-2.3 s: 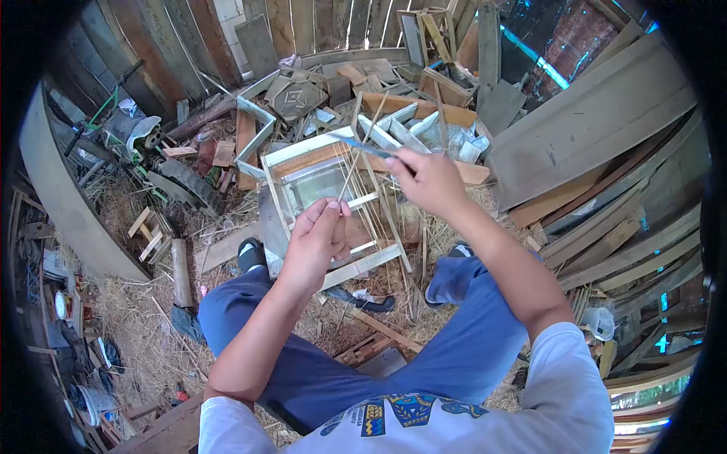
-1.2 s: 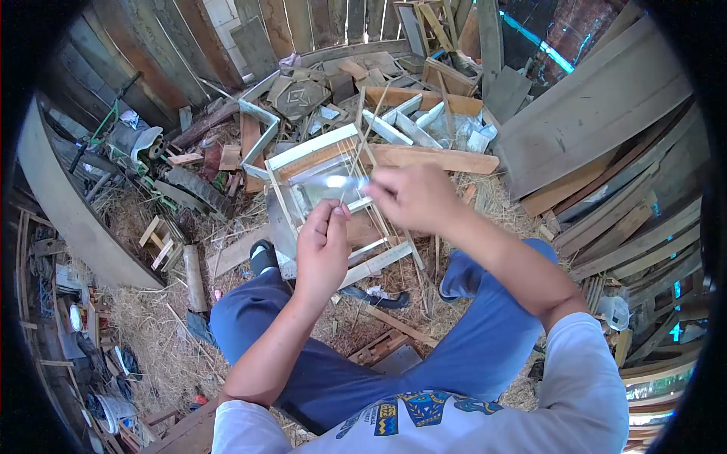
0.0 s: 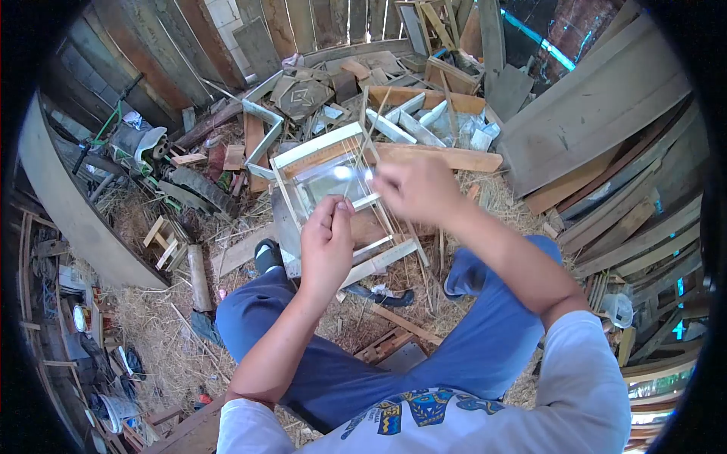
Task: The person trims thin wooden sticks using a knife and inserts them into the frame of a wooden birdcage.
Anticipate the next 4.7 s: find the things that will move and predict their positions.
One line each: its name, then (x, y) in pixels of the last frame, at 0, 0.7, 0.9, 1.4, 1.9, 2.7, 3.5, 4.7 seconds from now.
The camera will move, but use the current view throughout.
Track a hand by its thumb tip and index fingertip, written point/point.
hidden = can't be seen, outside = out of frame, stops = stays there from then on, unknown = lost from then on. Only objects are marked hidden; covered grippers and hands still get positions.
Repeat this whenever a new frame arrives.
knife with steel blade and dark handle: (354, 174) (346, 194) (344, 194) (354, 184) (387, 146) (366, 162) (348, 195) (401, 137)
thin wooden stick: (366, 138) (373, 140) (372, 137) (379, 145) (385, 152) (378, 142) (373, 141) (381, 156)
right hand: (368, 190)/(387, 191) (368, 200)/(386, 199) (367, 196)/(386, 196) (380, 182)/(398, 184) (400, 155)/(417, 165) (390, 176)/(401, 177) (372, 202)/(387, 199) (406, 144)/(412, 147)

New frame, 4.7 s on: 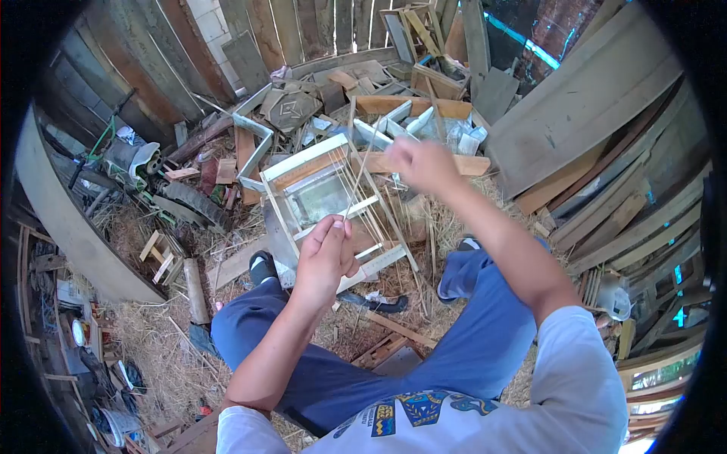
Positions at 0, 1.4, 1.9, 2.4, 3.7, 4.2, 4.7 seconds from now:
knife with steel blade and dark handle: (384, 145) (364, 160) (385, 133) (343, 181) (355, 162) (399, 132) (363, 157)
thin wooden stick: (362, 166) (355, 155) (363, 154) (349, 159) (353, 170) (359, 170) (352, 153)
right hand: (388, 152)/(395, 155) (378, 168)/(381, 166) (397, 144)/(406, 151) (360, 196)/(377, 196) (372, 173)/(391, 175) (398, 143)/(411, 152) (378, 168)/(389, 172)

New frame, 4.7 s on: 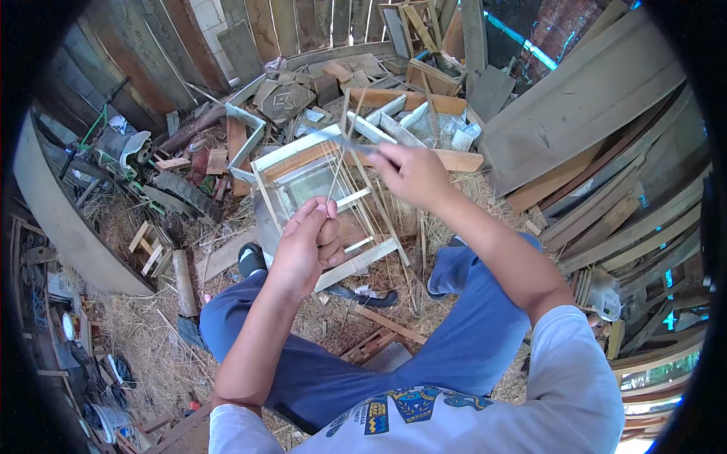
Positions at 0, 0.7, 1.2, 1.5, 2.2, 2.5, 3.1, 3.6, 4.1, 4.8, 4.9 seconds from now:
knife with steel blade and dark handle: (357, 148) (325, 196) (338, 166) (342, 170) (386, 119) (360, 147) (338, 164) (343, 165) (363, 138) (362, 148) (402, 118)
thin wooden stick: (346, 143) (345, 145) (345, 148) (355, 151) (361, 147) (361, 146) (350, 145) (355, 148) (361, 149) stops
left hand: (324, 204)/(332, 211) (321, 203)/(328, 211) (321, 205)/(328, 213) (328, 209)/(334, 218) (335, 210)/(343, 219) (336, 209)/(346, 219) (329, 205)/(337, 216) (330, 209)/(337, 221) stops
right hand: (372, 160)/(383, 164) (347, 200)/(364, 197) (363, 176)/(379, 177) (364, 175)/(383, 177) (398, 133)/(407, 143) (378, 158)/(390, 162) (357, 176)/(378, 175) (364, 169)/(382, 172) (382, 151)/(399, 161) (375, 163)/(388, 163) (401, 129)/(411, 138)

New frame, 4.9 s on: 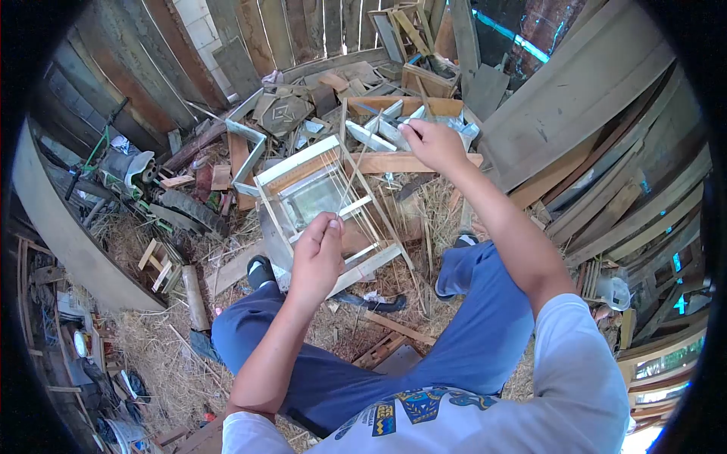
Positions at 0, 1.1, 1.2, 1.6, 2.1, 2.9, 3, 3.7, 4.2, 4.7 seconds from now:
knife with steel blade and dark handle: (396, 125) (341, 177) (337, 188) (358, 148) (342, 175) (364, 139) (343, 187) (351, 170) (353, 158) (370, 141)
right hand: (396, 136)/(407, 144) (361, 183)/(377, 183) (360, 189)/(376, 189) (370, 167)/(383, 172) (362, 185)/(380, 186) (381, 153)/(394, 158) (362, 192)/(379, 190) (372, 171)/(387, 175) (368, 166)/(388, 173) (381, 153)/(393, 158)

